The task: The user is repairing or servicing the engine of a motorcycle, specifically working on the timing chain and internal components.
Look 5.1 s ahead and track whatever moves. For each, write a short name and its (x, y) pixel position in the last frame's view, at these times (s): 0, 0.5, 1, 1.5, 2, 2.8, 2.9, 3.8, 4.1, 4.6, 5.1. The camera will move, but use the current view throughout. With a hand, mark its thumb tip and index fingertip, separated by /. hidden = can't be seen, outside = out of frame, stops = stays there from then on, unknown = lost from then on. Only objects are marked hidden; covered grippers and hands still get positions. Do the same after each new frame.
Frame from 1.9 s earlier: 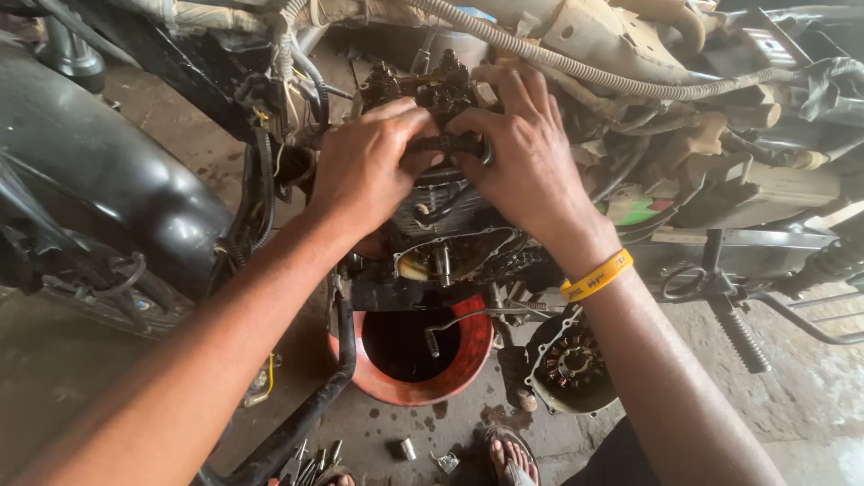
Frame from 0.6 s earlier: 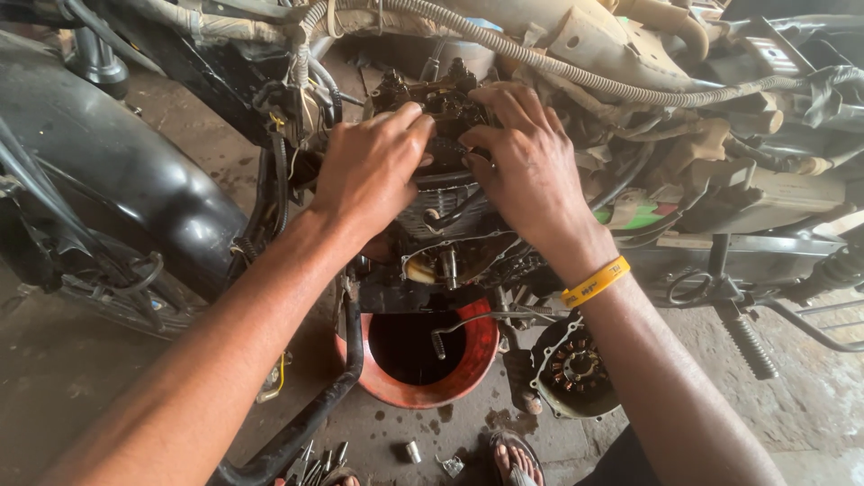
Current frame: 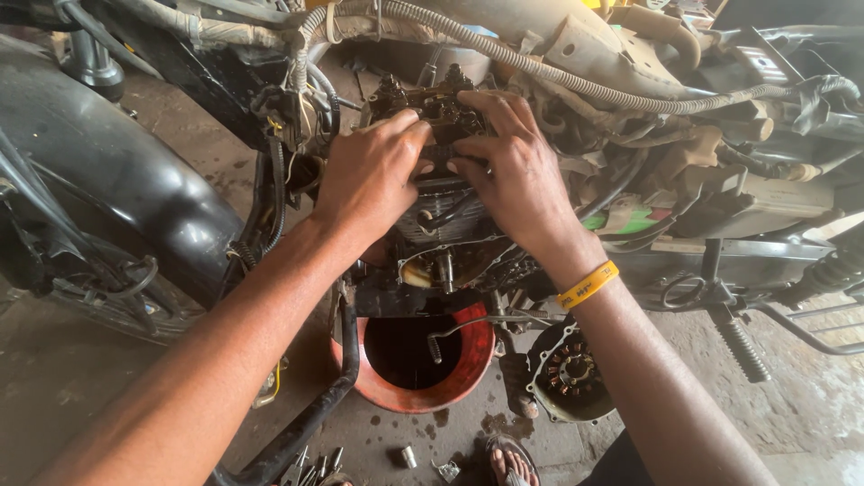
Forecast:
left hand: (401, 174)/(417, 143) (430, 154)/(431, 136) (405, 151)/(402, 145) (370, 163)/(390, 145) (405, 170)/(398, 157) (411, 162)/(401, 149) (410, 161)/(400, 148) (400, 165)/(390, 147) (401, 167)/(396, 160) (406, 168)/(400, 155) (414, 164)/(404, 148)
right hand: (459, 169)/(458, 152) (454, 168)/(453, 155) (451, 164)/(457, 147) (457, 158)/(468, 139) (455, 159)/(467, 141) (461, 163)/(459, 131) stops

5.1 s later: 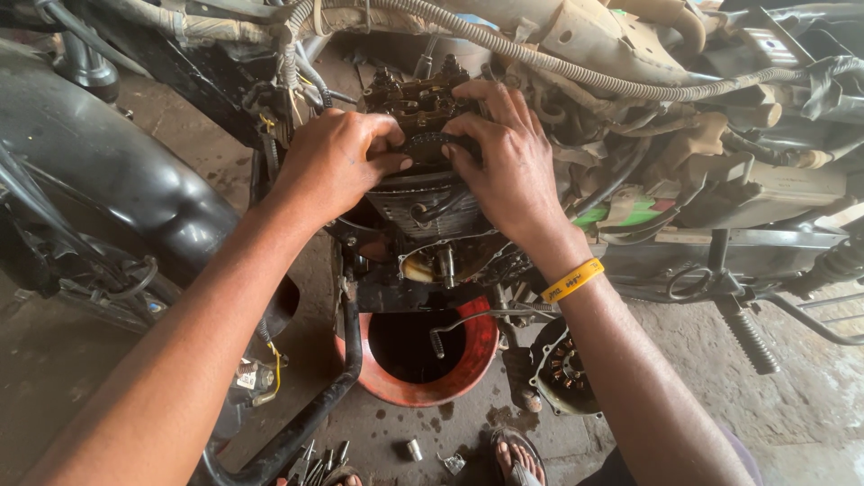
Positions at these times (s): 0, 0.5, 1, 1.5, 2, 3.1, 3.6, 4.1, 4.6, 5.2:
left hand: (407, 163)/(397, 147) (402, 164)/(401, 147) (397, 166)/(396, 144) (387, 162)/(392, 153) (394, 168)/(392, 157) (409, 156)/(395, 155) (424, 155)/(392, 152) (527, 120)/(535, 103) (490, 111)/(506, 91) (420, 147)/(407, 137)
right hand: (449, 152)/(454, 136) (449, 159)/(455, 138) (450, 154)/(457, 136) (457, 155)/(458, 132) (453, 153)/(458, 132) (448, 154)/(453, 137) (445, 151)/(451, 130) (407, 128)/(423, 101) (428, 120)/(433, 80) (444, 152)/(441, 121)

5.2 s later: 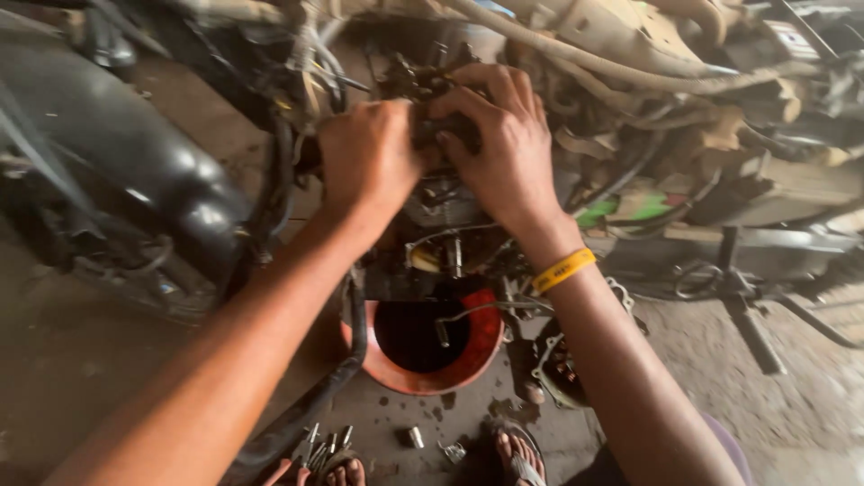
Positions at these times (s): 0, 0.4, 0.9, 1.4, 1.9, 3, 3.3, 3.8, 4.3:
left hand: (424, 137)/(411, 127) (439, 147)/(408, 144) (433, 148)/(407, 145) (433, 145)/(405, 143) (422, 139)/(398, 139) (427, 133)/(410, 116) (408, 122)/(412, 97) (411, 129)/(403, 111) (415, 135)/(404, 116)
right hand: (445, 141)/(442, 111) (446, 136)/(450, 114) (475, 140)/(470, 116) (493, 130)/(479, 109) (454, 137)/(459, 114) (462, 144)/(460, 113) (462, 140)/(466, 116) (462, 149)/(449, 109) (462, 150)/(449, 116)

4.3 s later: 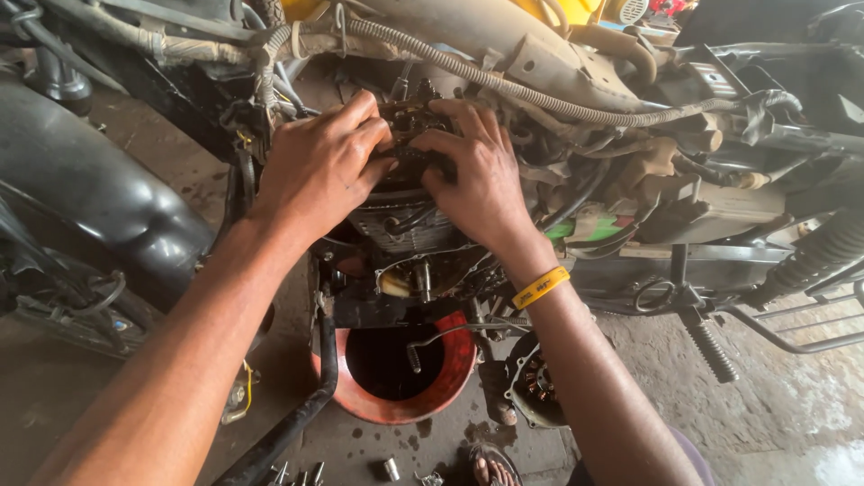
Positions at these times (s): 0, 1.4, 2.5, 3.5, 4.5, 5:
left hand: (388, 164)/(377, 147) (392, 163)/(376, 149) (390, 179)/(386, 115) (371, 177)/(395, 143) (354, 161)/(383, 146) (353, 170)/(382, 159)
right hand: (435, 177)/(420, 145) (457, 150)/(441, 117) (433, 169)/(438, 99) (443, 168)/(430, 135) (431, 168)/(434, 149) (433, 167)/(434, 147)

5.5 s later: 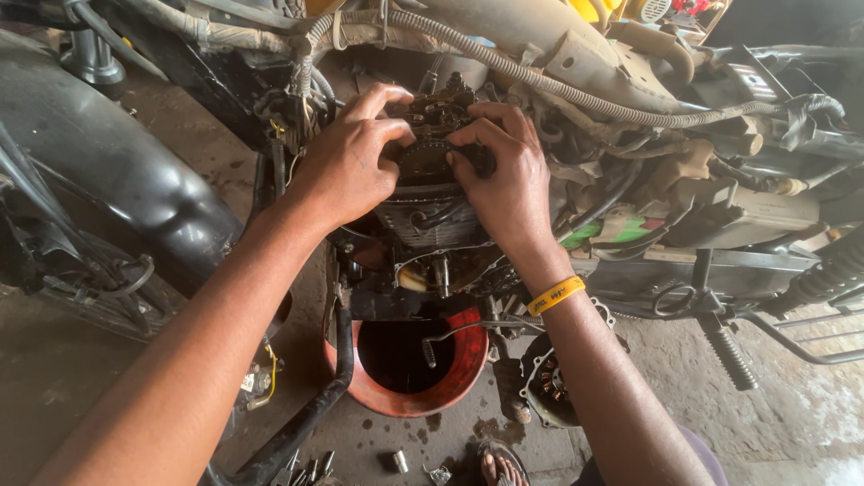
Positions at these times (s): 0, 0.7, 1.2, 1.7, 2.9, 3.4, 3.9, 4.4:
left hand: (376, 166)/(403, 151) (382, 164)/(409, 145) (409, 165)/(404, 150) (409, 161)/(402, 148) (414, 171)/(406, 138) (404, 111)/(393, 98) (370, 159)/(366, 154) (311, 331)/(307, 271)
right hand: (455, 160)/(457, 140) (454, 159)/(454, 139) (461, 170)/(450, 137) (459, 168)/(447, 139) (453, 163)/(459, 134) (539, 146)/(526, 102) (733, 275)/(748, 243) (714, 295)/(713, 277)

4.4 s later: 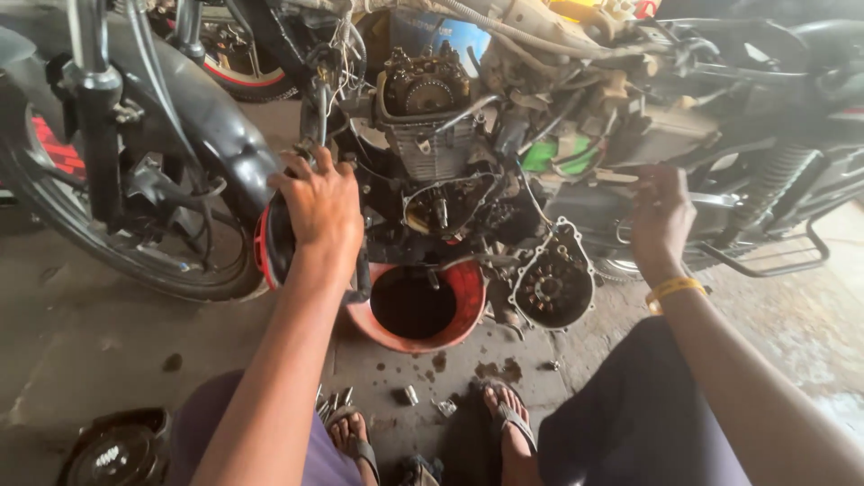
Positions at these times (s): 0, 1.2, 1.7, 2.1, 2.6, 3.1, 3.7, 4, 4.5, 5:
left hand: (338, 210)/(336, 164) (330, 226)/(326, 179) (328, 228)/(322, 184) (330, 226)/(321, 187) (338, 205)/(333, 178) (318, 254)/(309, 233) (317, 227)/(296, 199) (293, 252)/(265, 235) (310, 261)/(290, 255) (311, 267)/(279, 260)
right hand: (652, 182)/(651, 168) (588, 256)/(579, 248) (587, 262)/(579, 252) (584, 265)/(577, 255) (549, 284)/(540, 279) (486, 393)/(485, 393) (520, 317)/(511, 298) (572, 344)/(570, 337) (568, 345)/(568, 335) (566, 338)/(563, 338)

